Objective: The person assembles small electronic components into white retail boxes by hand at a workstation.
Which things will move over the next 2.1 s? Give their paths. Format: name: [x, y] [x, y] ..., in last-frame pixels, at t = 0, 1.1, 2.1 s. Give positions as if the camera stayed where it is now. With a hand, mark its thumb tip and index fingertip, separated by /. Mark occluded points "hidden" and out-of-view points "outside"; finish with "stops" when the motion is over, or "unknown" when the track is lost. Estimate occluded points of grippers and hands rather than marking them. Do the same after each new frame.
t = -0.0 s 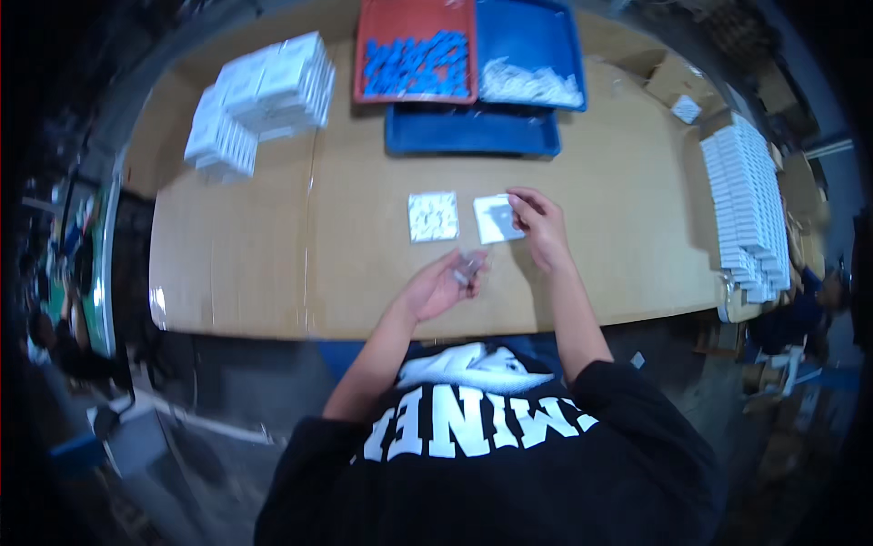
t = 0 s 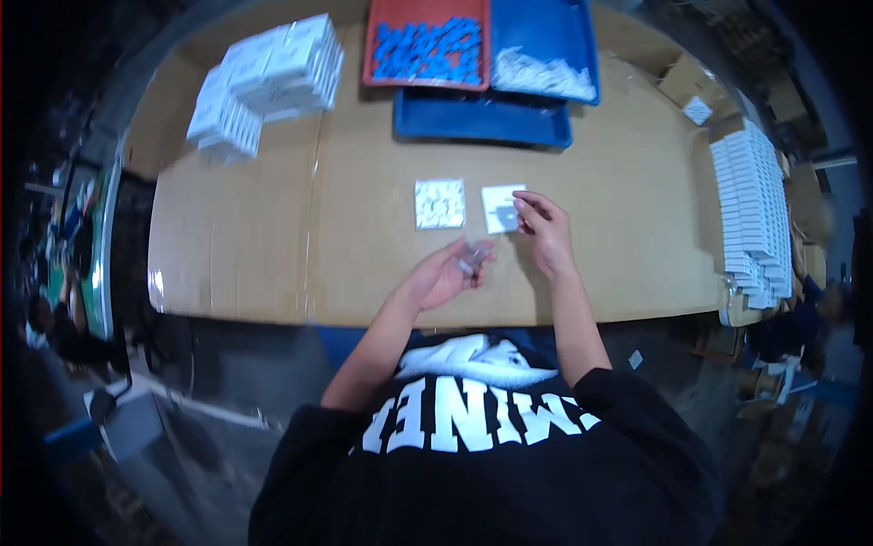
right hand: [517, 197]/[512, 190] [481, 256]/[472, 255] [469, 241]/[467, 255]

